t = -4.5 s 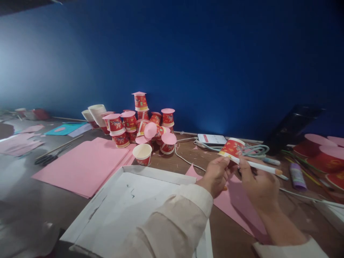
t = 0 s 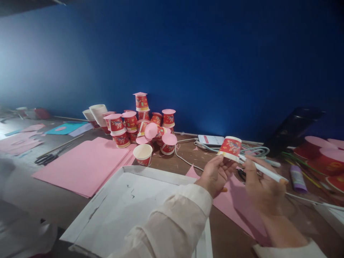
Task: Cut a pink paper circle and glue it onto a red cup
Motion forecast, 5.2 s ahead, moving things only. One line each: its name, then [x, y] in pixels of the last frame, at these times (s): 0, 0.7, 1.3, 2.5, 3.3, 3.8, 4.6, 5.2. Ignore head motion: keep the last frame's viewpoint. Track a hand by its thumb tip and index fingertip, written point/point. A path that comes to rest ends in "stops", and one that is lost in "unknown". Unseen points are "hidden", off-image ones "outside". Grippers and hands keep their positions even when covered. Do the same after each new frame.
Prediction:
left hand: [223, 155]/[225, 154] [223, 155]/[226, 154] [225, 155]/[228, 154] [232, 156]/[232, 157] [236, 157]/[233, 159] [237, 157]/[234, 159] [236, 156]/[234, 159] [238, 157]/[234, 164]

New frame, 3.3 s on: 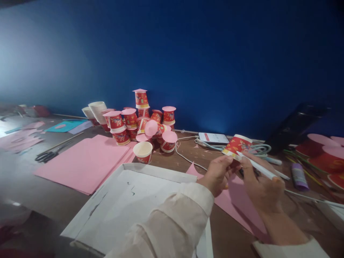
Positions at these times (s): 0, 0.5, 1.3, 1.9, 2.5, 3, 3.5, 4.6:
left hand: [238, 155]/[235, 157] [238, 154]/[236, 157] [237, 154]/[235, 156] [239, 155]/[235, 162] [240, 156]/[239, 163] [240, 156]/[237, 161] stops

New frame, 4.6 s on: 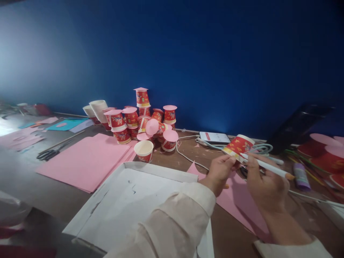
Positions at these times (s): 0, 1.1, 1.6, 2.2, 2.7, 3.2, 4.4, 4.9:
left hand: [241, 156]/[239, 160] [236, 152]/[236, 154] [235, 153]/[235, 154] [235, 154]/[235, 154] [237, 153]/[235, 155] [237, 153]/[236, 155] [231, 154]/[233, 153] [232, 153]/[234, 153]

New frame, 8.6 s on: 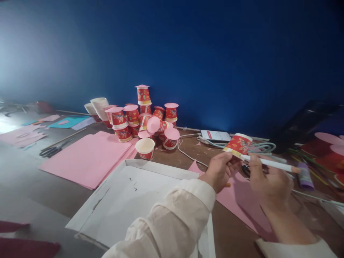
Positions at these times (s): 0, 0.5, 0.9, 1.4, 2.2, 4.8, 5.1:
white marker with orange end: [269, 163] [268, 163] [268, 163] [268, 163] [270, 163] [265, 161] [259, 162]

